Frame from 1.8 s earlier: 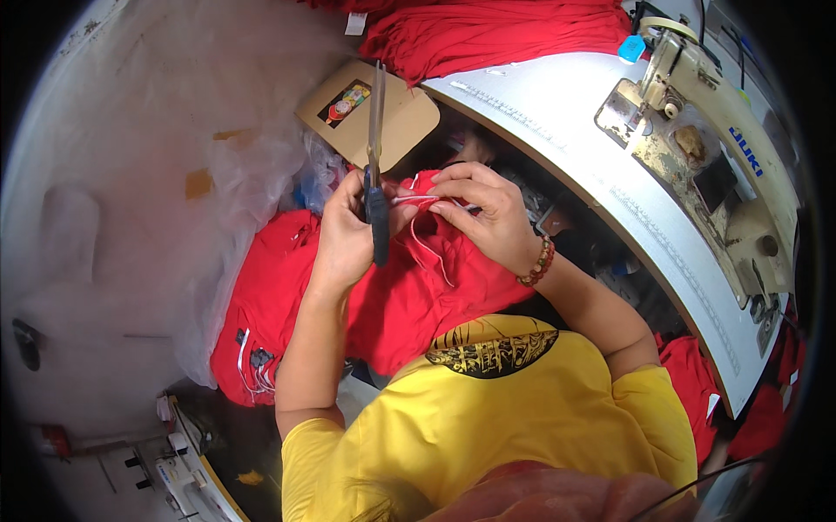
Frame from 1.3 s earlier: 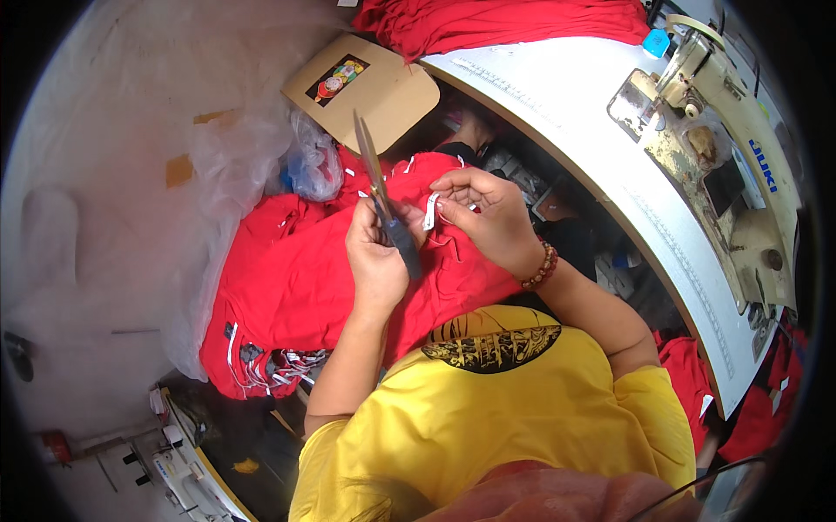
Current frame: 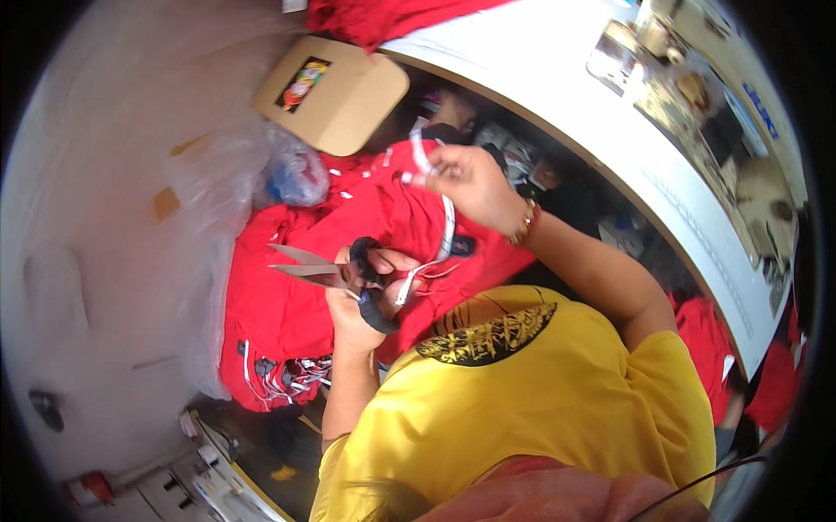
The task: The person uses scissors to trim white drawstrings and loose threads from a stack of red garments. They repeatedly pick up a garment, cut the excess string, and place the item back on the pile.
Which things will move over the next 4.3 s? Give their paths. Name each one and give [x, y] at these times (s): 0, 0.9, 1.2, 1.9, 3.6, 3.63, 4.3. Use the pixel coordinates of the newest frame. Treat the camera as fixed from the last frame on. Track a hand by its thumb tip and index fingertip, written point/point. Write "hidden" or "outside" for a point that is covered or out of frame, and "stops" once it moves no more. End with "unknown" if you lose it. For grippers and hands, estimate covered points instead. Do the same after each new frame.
black-handled scissors: [342, 275] [303, 280] [308, 276] [332, 237] [379, 265] [378, 267] [372, 276]
red shirt with white neck tape: [405, 241] [404, 280] [407, 279] [419, 272] [416, 260] [414, 261] [412, 273]
left hand: [414, 280]/[380, 268] [375, 254]/[341, 254] [383, 252]/[354, 250] [393, 246]/[365, 238] [376, 298]/[369, 280] [376, 300]/[367, 282] [364, 305]/[356, 294]
right hand: [417, 183]/[418, 177] [393, 236]/[373, 228] [398, 237]/[374, 225] [406, 247]/[391, 230] [410, 208]/[405, 208] [409, 210]/[404, 209] [414, 240]/[409, 241]

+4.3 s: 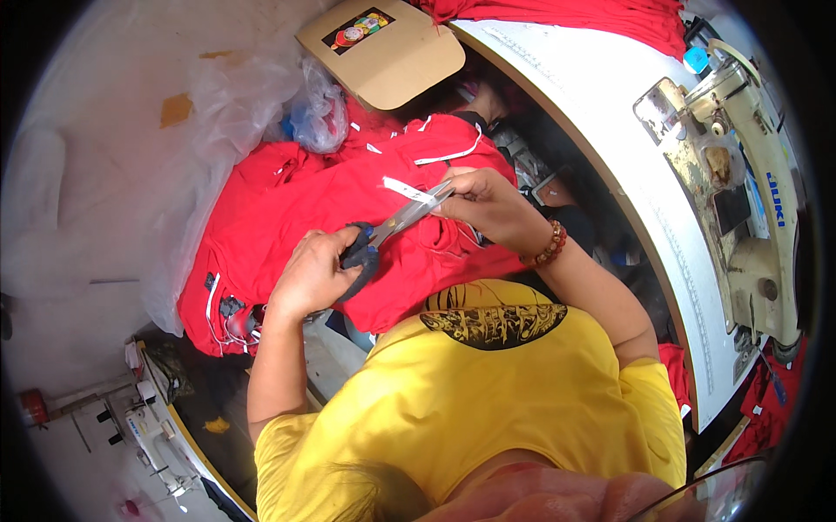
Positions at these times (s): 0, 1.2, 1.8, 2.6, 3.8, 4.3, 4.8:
black-handled scissors: [379, 236] hidden [187, 232] [224, 217] [593, 52] [591, 70] [591, 70]
red shirt with white neck tape: [405, 248] [235, 72] [412, 202] [429, 209] stops
bundle of red shirts: [242, 241] [242, 241] [242, 241] [242, 241] [242, 241] [210, 254] [199, 239]

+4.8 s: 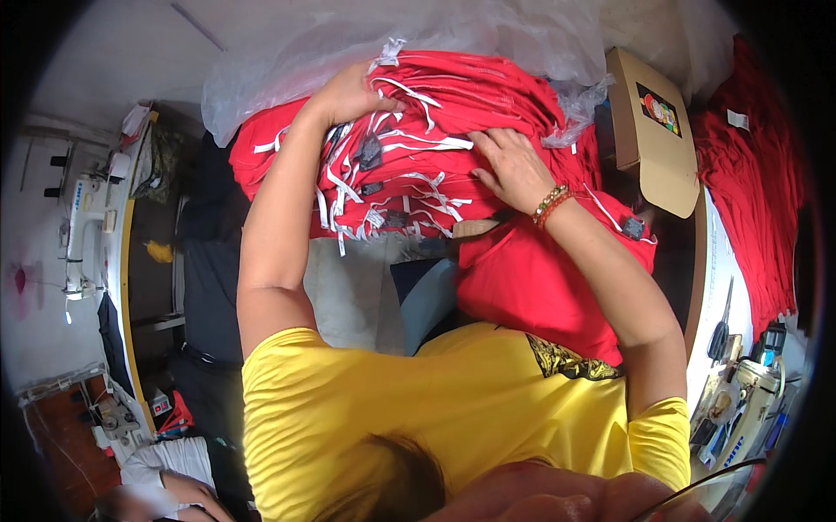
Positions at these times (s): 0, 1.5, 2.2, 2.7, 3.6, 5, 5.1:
bundle of red shirts: [425, 111] [426, 55] [423, 57] [422, 65] [391, 124] [194, 18] [260, 82]
left hand: [399, 108]/[401, 75] [380, 70]/[379, 48] [385, 61]/[376, 61] [395, 70]/[388, 52] [423, 176]/[415, 131] outside [342, 84]/[327, 54]
right hand: [482, 172]/[472, 135] [490, 53]/[490, 44] [488, 48]/[497, 47] [484, 48]/[495, 43] [415, 126]/[412, 133] unknown

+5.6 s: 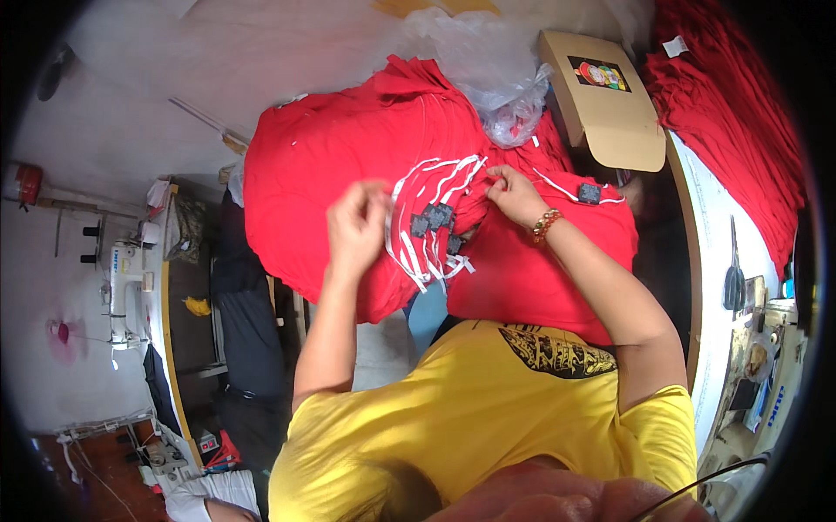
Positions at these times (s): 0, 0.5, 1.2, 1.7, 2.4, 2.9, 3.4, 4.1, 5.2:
bundle of red shirts: [353, 183] [372, 174] stops
red shirt with white neck tape: [333, 183] [372, 147] [616, 192] [596, 251] [601, 245] [588, 241] [593, 250] [585, 248] [591, 255]
left hand: [395, 205]/[397, 195] [390, 130]/[389, 139] [584, 247]/[586, 214] [589, 248]/[598, 227] [590, 258]/[586, 249] [593, 266]/[603, 253] [583, 262]/[591, 252] [570, 248]/[581, 223] [574, 235]/[571, 223]
right hand: [488, 192]/[489, 174] [425, 202]/[427, 194] [680, 166]/[669, 140] [604, 259]/[611, 242] [606, 266]/[611, 260] [601, 268]/[602, 263] [614, 257]/[600, 255] [604, 255]/[603, 235] [608, 252]/[614, 241]

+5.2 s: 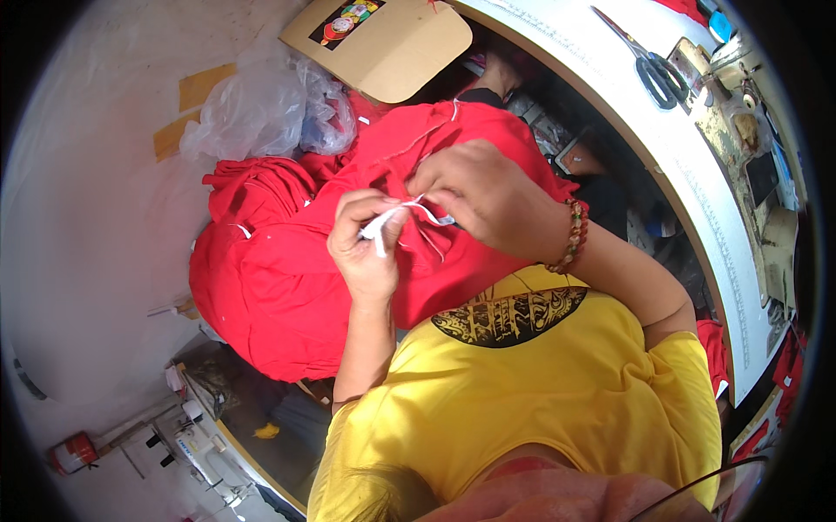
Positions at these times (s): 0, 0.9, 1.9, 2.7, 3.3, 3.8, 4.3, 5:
black-handled scissors: [648, 63] [648, 63] [648, 63] [648, 63] [648, 63] [632, 48] [555, 49] [404, 238]
red shirt with white neck tape: [411, 235] [436, 254] [429, 248] [432, 242] [467, 229] [478, 228] [444, 230] [429, 247]
left hand: [405, 211]/[387, 208] [455, 190]/[450, 181] [435, 188]/[425, 181] [427, 173]/[398, 158] [545, 78]/[539, 74] [636, 91]/[638, 75] [529, 62]/[518, 48] [383, 279]/[377, 251]
right hand: [444, 202]/[434, 190] [471, 222]/[455, 143] [456, 183]/[448, 181] [446, 183]/[436, 192] [453, 170]/[444, 179] [471, 168]/[458, 168] [487, 167]/[467, 167] [455, 191]/[447, 197]

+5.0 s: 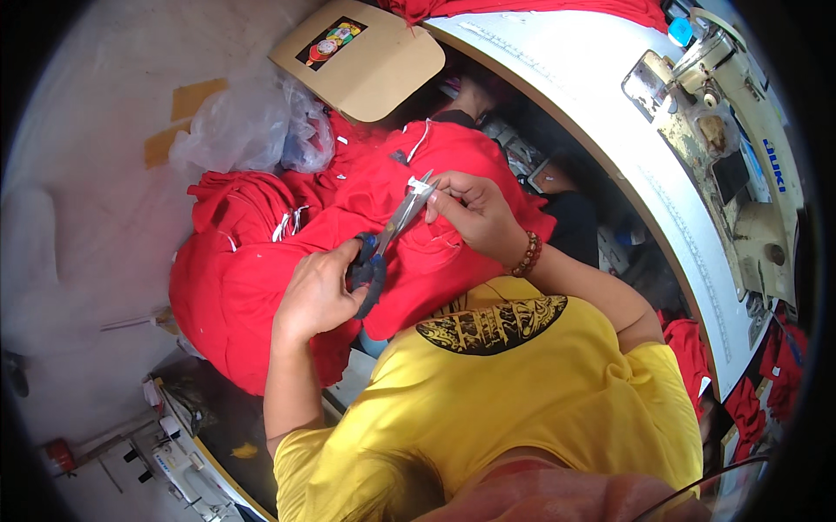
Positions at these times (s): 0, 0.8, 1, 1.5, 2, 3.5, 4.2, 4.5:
black-handled scissors: [381, 245] [386, 231] [365, 237] [34, 226] hidden [335, 218] [365, 226] [377, 217]
red shirt with white neck tape: [405, 254] [388, 252] [384, 247] [315, 136] [162, 142] [440, 225] stops
left hand: [361, 284]/[355, 257] [432, 242]/[393, 237] [417, 244]/[385, 230] [61, 214]/[47, 218] unknown
right hand: [431, 199]/[423, 205] [427, 183]/[410, 175] [434, 208]/[415, 187] unknown

